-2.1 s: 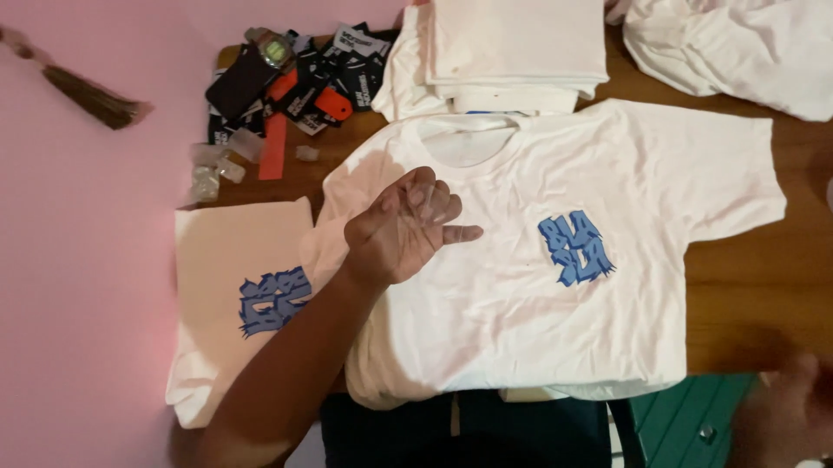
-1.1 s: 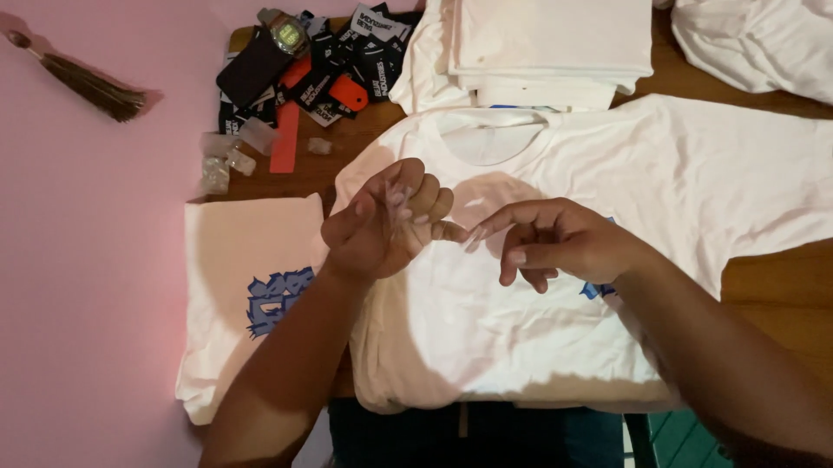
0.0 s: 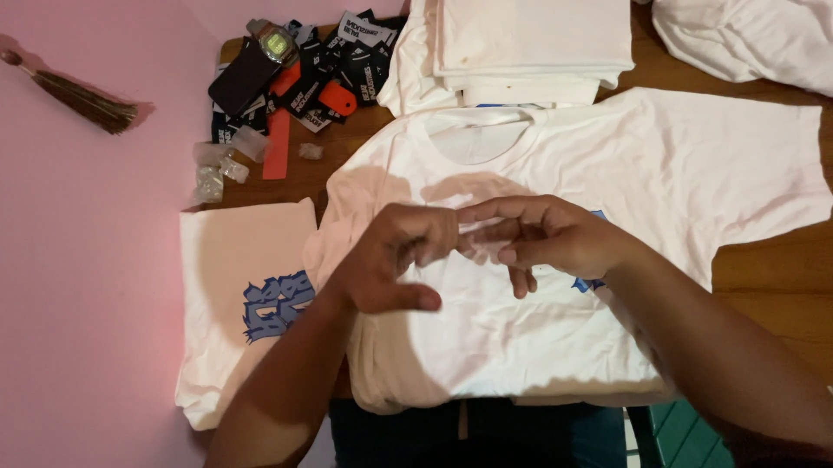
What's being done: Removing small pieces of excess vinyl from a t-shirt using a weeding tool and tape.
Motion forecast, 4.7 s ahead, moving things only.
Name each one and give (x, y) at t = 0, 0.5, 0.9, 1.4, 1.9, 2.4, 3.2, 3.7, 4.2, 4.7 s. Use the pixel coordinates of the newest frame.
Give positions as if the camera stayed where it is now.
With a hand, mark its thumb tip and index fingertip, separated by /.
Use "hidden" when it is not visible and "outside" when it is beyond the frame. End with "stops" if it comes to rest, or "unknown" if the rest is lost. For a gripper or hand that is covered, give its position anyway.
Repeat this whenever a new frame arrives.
strip of clear tape: (456, 229) (477, 186) (537, 132) (544, 123) (524, 127) (506, 163) (495, 161) (501, 171) (502, 175) (506, 188)
left hand: (438, 312)/(420, 265) (507, 304)/(474, 284) (487, 238)/(486, 193) (492, 237)/(473, 194) (472, 189)/(452, 149) (501, 165)/(500, 160) (463, 164)/(463, 164) (484, 185)/(485, 187) (488, 191)/(490, 196) (500, 204)/(499, 208)
right hand: (505, 259)/(459, 219) (526, 205)/(499, 156) (593, 131)/(615, 72) (620, 125)/(638, 63) (588, 173)/(612, 93) (543, 240)/(528, 164) (545, 182)/(530, 151) (526, 226)/(512, 150) (532, 230)/(507, 154) (535, 222)/(507, 172)

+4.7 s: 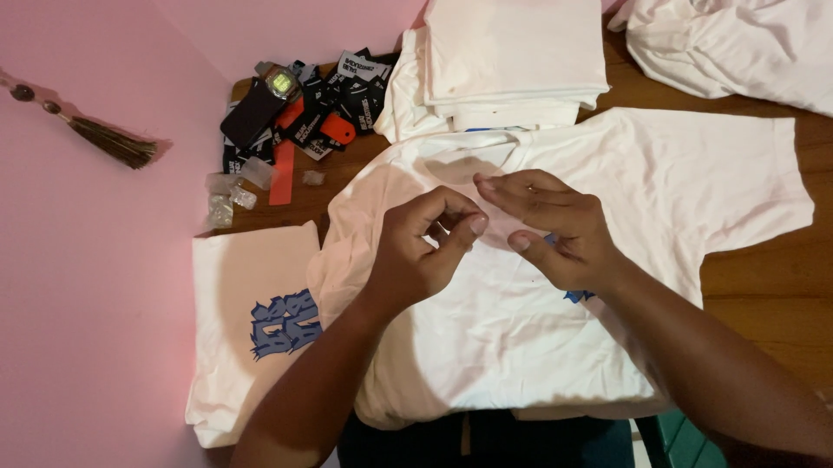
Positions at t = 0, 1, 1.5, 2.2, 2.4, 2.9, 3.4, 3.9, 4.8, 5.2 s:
strip of clear tape: (484, 204) (482, 208) (484, 210) (488, 210) (488, 210) (491, 214) (504, 221) (505, 194) (472, 243) (461, 250)
left hand: (480, 218)/(480, 222) (466, 209)/(468, 214) (470, 212)/(472, 217) (478, 217)/(478, 222) (479, 218)/(479, 223) (481, 221)/(484, 229) (491, 228)/(496, 239) (459, 227)/(480, 212) (460, 193)/(472, 206) (455, 190)/(460, 199)
right hand: (511, 234)/(484, 189) (512, 234)/(478, 186) (511, 237)/(480, 198) (516, 227)/(486, 199) (514, 225)/(483, 203) (515, 222)/(485, 204) (522, 201)/(490, 222) (540, 194)/(504, 198) (481, 305)/(452, 291) (470, 323)/(445, 310)

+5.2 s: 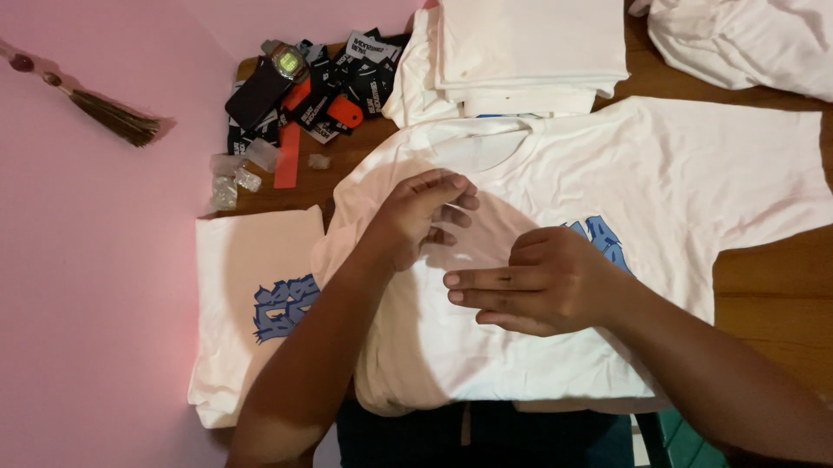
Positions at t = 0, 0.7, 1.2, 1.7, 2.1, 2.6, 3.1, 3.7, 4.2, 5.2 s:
strip of clear tape: (469, 239) (460, 237) (459, 239) (459, 237) (460, 227) (470, 247) (486, 280) (484, 259) (529, 215) (522, 209)
left hand: (464, 178)/(469, 188) (452, 170)/(454, 181) (446, 170)/(449, 178) (440, 161)/(438, 167) (445, 144)/(443, 149) (461, 242)/(455, 240) (485, 336)/(472, 336) (440, 326)/(466, 323) (449, 305)/(403, 234) (485, 239)/(493, 215)
right hand: (477, 314)/(452, 300) (469, 329)/(445, 328) (467, 328)/(444, 327) (467, 324)/(446, 319) (470, 314)/(449, 305) (473, 273)/(469, 265) (487, 243)/(472, 237) (504, 230)/(488, 219) (510, 227)/(505, 211) (512, 216)/(504, 199)

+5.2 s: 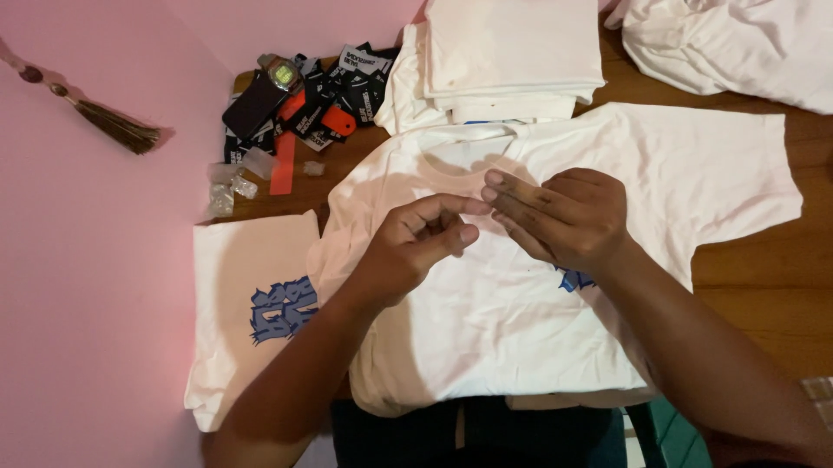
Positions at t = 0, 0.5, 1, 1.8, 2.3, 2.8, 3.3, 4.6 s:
left hand: (473, 234)/(481, 212) (469, 232)/(482, 214) (467, 227)/(485, 208) (460, 223)/(482, 205) (461, 225)/(481, 206) (468, 228)/(483, 212) (464, 224)/(480, 222) (472, 242)/(484, 212)

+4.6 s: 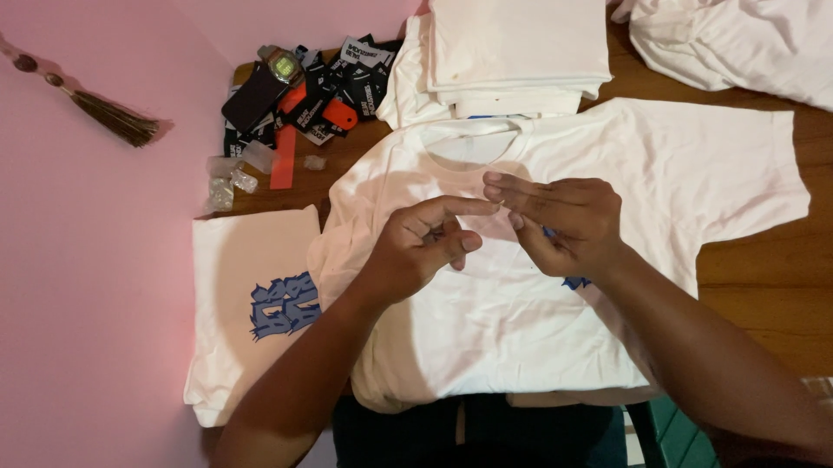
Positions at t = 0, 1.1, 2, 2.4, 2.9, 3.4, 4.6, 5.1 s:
strip of clear tape: (505, 202) (505, 202) (508, 201) (509, 201) (494, 221) (516, 197) (525, 182) (516, 183)
left hand: (476, 238)/(488, 208) (488, 242)/(492, 208) (493, 245)/(498, 208) (494, 239)/(497, 209) (501, 248)/(485, 228) (492, 243)/(471, 208) (484, 238)/(473, 204) (481, 232)/(476, 220)
right hand: (515, 207)/(489, 196) (520, 212)/(492, 194) (517, 210)/(499, 192) (508, 209)/(493, 196) (500, 221)/(490, 214) (513, 206)/(497, 196) (524, 197)/(503, 206) (535, 199)/(500, 188)

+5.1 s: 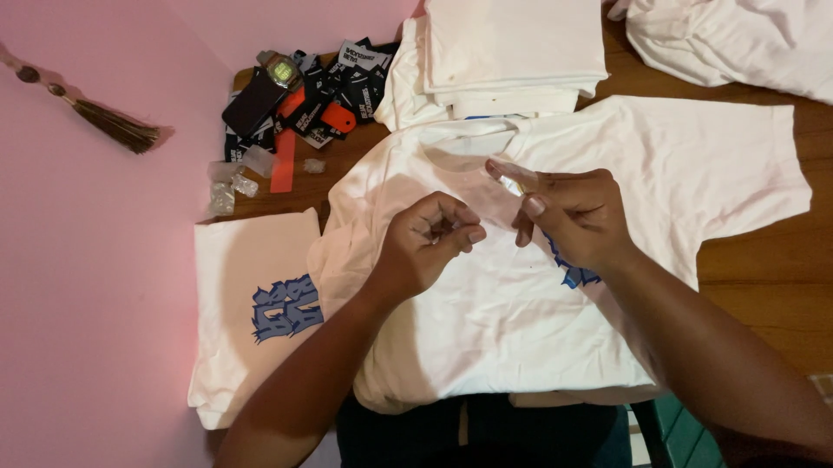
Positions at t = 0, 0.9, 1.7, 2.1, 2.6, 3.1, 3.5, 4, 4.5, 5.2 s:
strip of clear tape: (510, 183) (505, 191) (513, 174) (473, 236) (460, 273) (459, 274) (460, 269) (457, 265) (458, 250) (470, 239)
left hand: (477, 232)/(473, 220) (477, 224)/(470, 218) (479, 234)/(472, 219) (424, 174)/(459, 223) (458, 222)/(458, 218) (461, 238)/(465, 220) (460, 232)/(460, 214) (455, 229)/(452, 208) (449, 236)/(445, 215) (460, 228)/(460, 230)
right hand: (529, 199)/(494, 188) (515, 229)/(497, 181) (521, 189)/(502, 157) (485, 248)/(483, 261) (450, 284)/(458, 295) (460, 287)/(434, 296) (455, 278)/(432, 288) (446, 274)/(457, 277) (459, 254)/(472, 261) (480, 242)/(490, 246)

